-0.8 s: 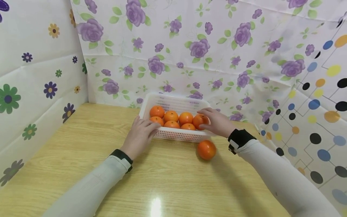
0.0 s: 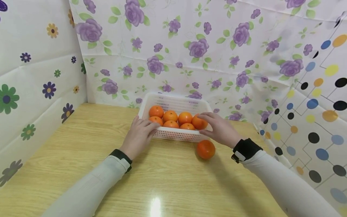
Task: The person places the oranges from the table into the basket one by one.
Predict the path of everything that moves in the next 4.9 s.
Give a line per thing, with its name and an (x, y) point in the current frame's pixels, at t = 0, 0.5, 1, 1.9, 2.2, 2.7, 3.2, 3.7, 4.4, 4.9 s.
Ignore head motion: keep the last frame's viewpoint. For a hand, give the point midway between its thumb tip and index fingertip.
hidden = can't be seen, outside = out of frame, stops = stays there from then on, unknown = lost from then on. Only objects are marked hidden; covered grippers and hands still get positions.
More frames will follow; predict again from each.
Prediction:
right hand: (196, 125) (193, 131) (194, 139) (193, 151) stops

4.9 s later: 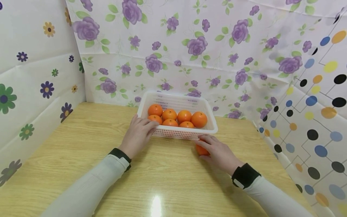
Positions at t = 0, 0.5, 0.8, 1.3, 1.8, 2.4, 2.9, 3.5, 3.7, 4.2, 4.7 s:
orange: (203, 148) (203, 149) (202, 149) (202, 153) (201, 155) (201, 148) (202, 133) (202, 116) (201, 111) (200, 104) (198, 100)
right hand: (195, 149) (194, 149) (194, 150) (194, 156) (192, 159) (193, 151) (194, 136) (193, 116) (193, 110) (192, 104) (190, 100)

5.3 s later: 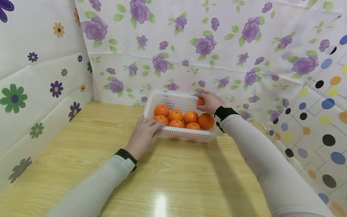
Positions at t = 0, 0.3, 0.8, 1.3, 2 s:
orange: (202, 102) (201, 103) (201, 105) (201, 110) hidden

